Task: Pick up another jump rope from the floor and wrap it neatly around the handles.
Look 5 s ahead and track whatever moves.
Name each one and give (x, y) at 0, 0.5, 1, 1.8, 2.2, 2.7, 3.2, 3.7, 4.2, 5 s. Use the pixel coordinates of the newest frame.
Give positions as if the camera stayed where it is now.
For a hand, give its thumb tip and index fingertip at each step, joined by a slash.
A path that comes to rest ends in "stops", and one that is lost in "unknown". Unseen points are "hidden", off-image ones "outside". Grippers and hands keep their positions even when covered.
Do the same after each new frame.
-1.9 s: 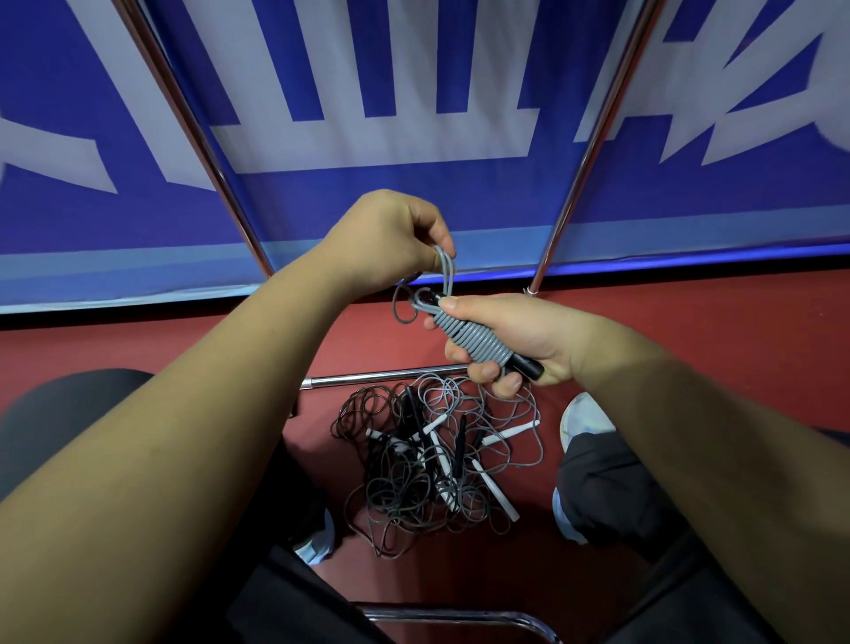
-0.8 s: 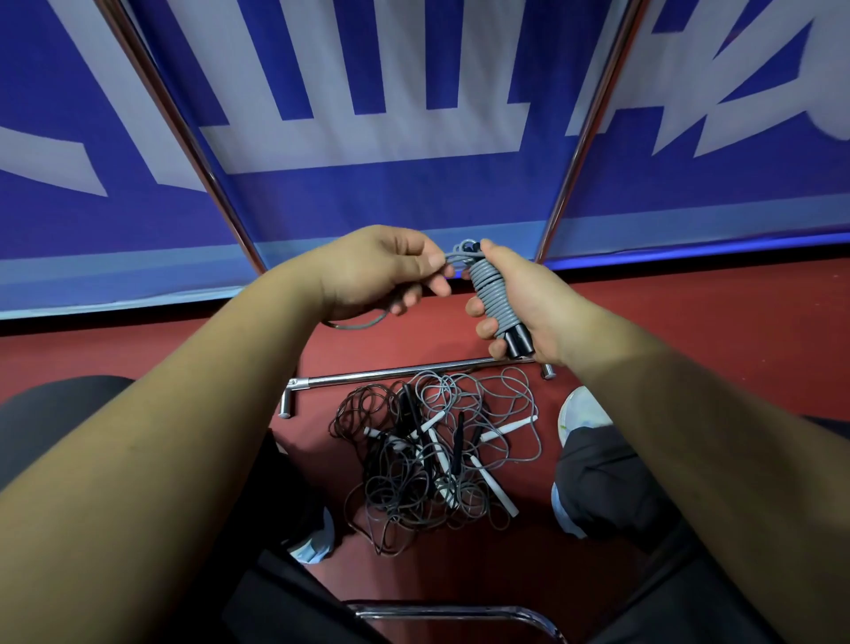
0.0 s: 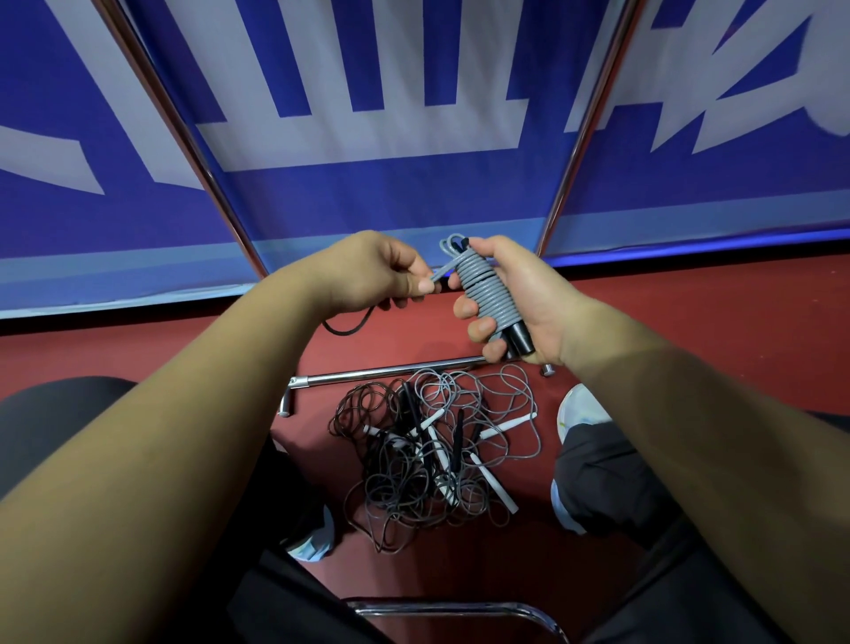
gray jump rope with black handles: (487, 292) (470, 330) (473, 340) (484, 307) (486, 303) (481, 304) (478, 313) (490, 308) stops
left hand: (431, 287)/(430, 290) (418, 290)/(433, 295) (431, 265)/(444, 252) (452, 297)/(428, 293) (432, 255)/(427, 280) (424, 258)/(409, 249) (429, 285)/(425, 262) (437, 279)/(454, 273) (438, 271)/(463, 266) (438, 281)/(447, 262)
right hand: (470, 247)/(455, 287) (432, 293)/(419, 351) (433, 300)/(423, 326) (466, 256)/(456, 290) (474, 250)/(459, 288) (461, 246)/(452, 295) (456, 260)/(450, 306) (473, 256)/(466, 299) (469, 252)/(462, 299) (461, 260)/(459, 309)

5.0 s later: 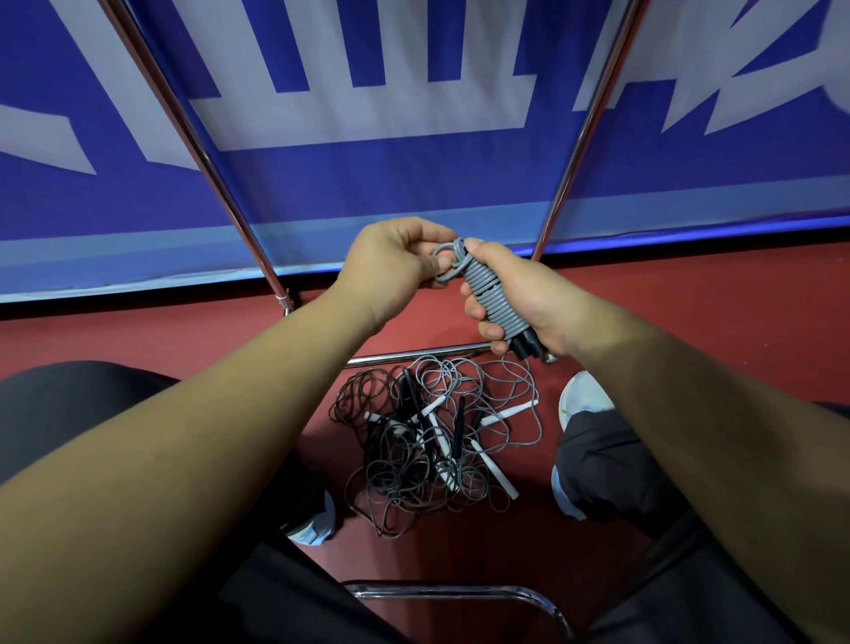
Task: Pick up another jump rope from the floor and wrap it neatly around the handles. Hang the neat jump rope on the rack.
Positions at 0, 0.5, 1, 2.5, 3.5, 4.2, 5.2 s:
gray jump rope with black handles: (490, 295) (487, 293) (484, 299) (468, 329) (430, 251) outside outside
left hand: (442, 264)/(450, 245) (446, 233)/(460, 254) (439, 239)/(455, 226) (430, 215)/(427, 236) (395, 31)/(390, 80) unknown
right hand: (465, 243)/(463, 293) (462, 235)/(458, 284) (464, 243)/(457, 289) (435, 282)/(435, 325) (421, 129)/(412, 118) unknown

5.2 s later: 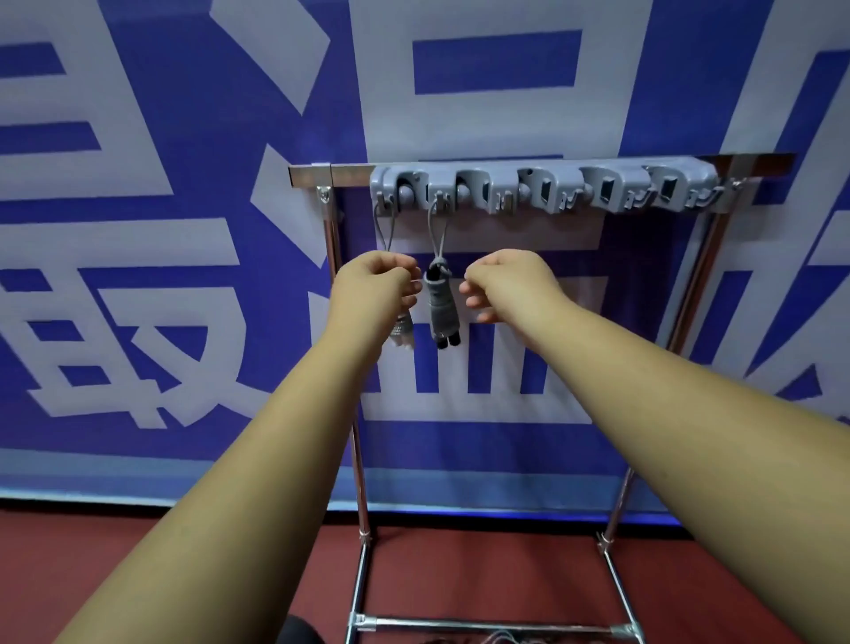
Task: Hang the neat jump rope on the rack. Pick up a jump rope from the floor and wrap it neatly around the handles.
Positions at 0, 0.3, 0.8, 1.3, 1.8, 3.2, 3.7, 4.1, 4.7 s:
black jump rope: outside outside outside outside outside (540, 571) (557, 554) (548, 587) (550, 524)
left hand: (396, 286)/(412, 273) (435, 438)/(444, 432) (476, 611)/(481, 613) outside (486, 643)/(484, 630) (482, 486)/(484, 488) (553, 607)/(548, 613) (476, 584)/(474, 600) (506, 508)/(519, 516)
right hand: (483, 284)/(467, 285) (508, 431)/(499, 440) (532, 619)/(527, 628) outside outside (544, 538)/(532, 554) (572, 495)/(550, 501) (600, 524)/(593, 529) (607, 551)/(605, 551)

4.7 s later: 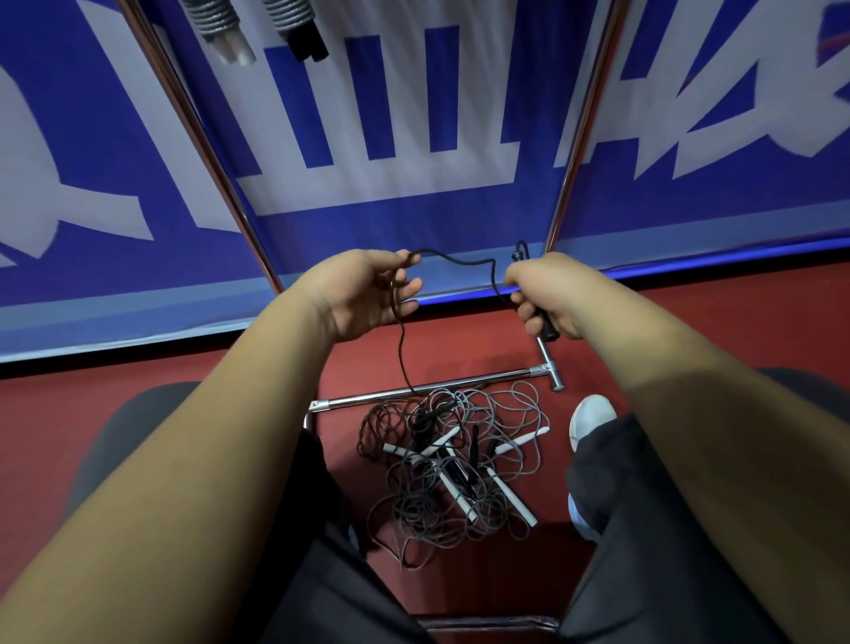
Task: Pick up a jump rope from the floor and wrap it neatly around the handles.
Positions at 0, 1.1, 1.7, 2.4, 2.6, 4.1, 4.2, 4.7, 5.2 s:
black jump rope: (458, 272) (459, 292) (459, 303) (473, 320) (472, 312) (457, 297) (455, 287) (436, 311) (452, 291)
left hand: (406, 259)/(421, 264) (412, 269)/(423, 264) (389, 262)/(406, 283) (458, 287)/(444, 286) (451, 275)/(456, 276) (363, 291)/(377, 289) (384, 277)/(398, 284) (408, 229)/(416, 235) (417, 336)/(445, 334)
right hand: (514, 286)/(512, 286) (491, 298)/(481, 308) (501, 293)/(502, 290) (486, 296)/(478, 305) (474, 280)/(455, 311) (510, 277)/(511, 290) (486, 287)/(497, 296) (414, 325)/(419, 321) (459, 263)/(459, 270)

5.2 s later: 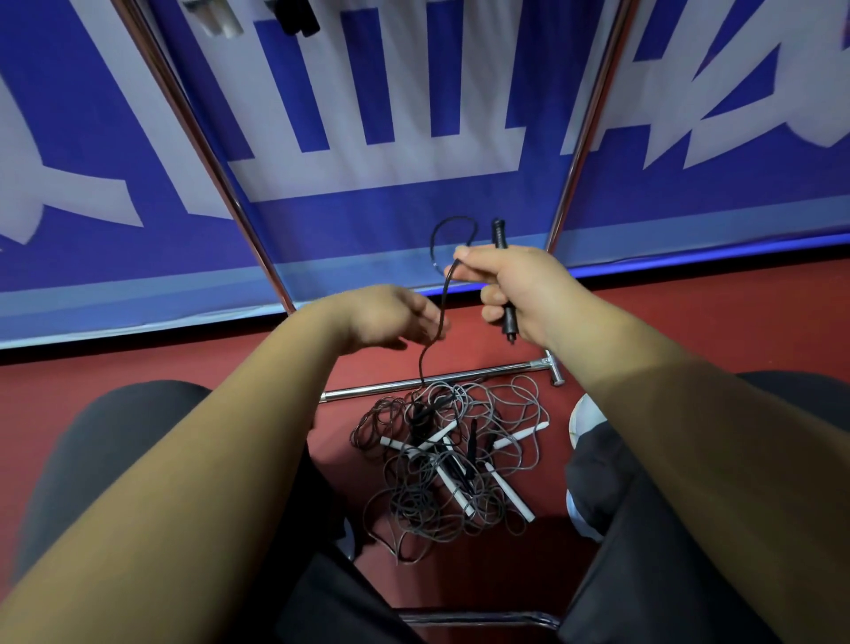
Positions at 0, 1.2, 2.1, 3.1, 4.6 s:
black jump rope: (452, 285) (451, 297) (428, 335) (437, 321) (458, 305)
left hand: (414, 331)/(444, 329) (432, 331)/(454, 325) (390, 242)/(401, 260) (355, 220)/(375, 227) (377, 376)/(345, 368)
right hand: (459, 256)/(460, 263) (473, 246)/(465, 254) (468, 351)/(463, 360) (427, 325)/(414, 337) (535, 234)/(523, 254)

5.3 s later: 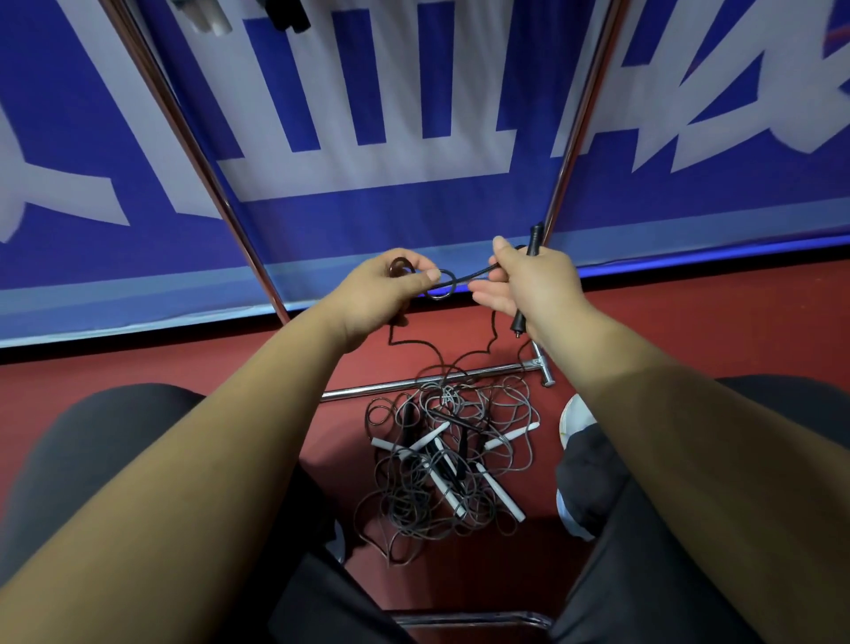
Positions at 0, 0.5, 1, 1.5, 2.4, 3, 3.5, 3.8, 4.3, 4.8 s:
black jump rope: (456, 289) (435, 313) (428, 318) (413, 314) (456, 316) (424, 317) (445, 316) (452, 335) (435, 327) (442, 330)
left hand: (438, 278)/(433, 277) (385, 281)/(392, 300) (383, 238)/(409, 247) (342, 205)/(356, 215) (438, 328)/(442, 340) (362, 228)/(383, 241) (420, 385)/(440, 389) (434, 304)/(442, 315) (342, 233)/(358, 233) (409, 238)/(426, 271)
right hand: (497, 243)/(492, 266) (523, 253)/(510, 289) (441, 295)/(433, 300) (407, 324)/(399, 335) (477, 248)/(460, 259) (415, 310)/(420, 315) (473, 253)/(471, 252) (484, 251)/(466, 267) (429, 288)/(416, 331) (428, 286)/(420, 306)

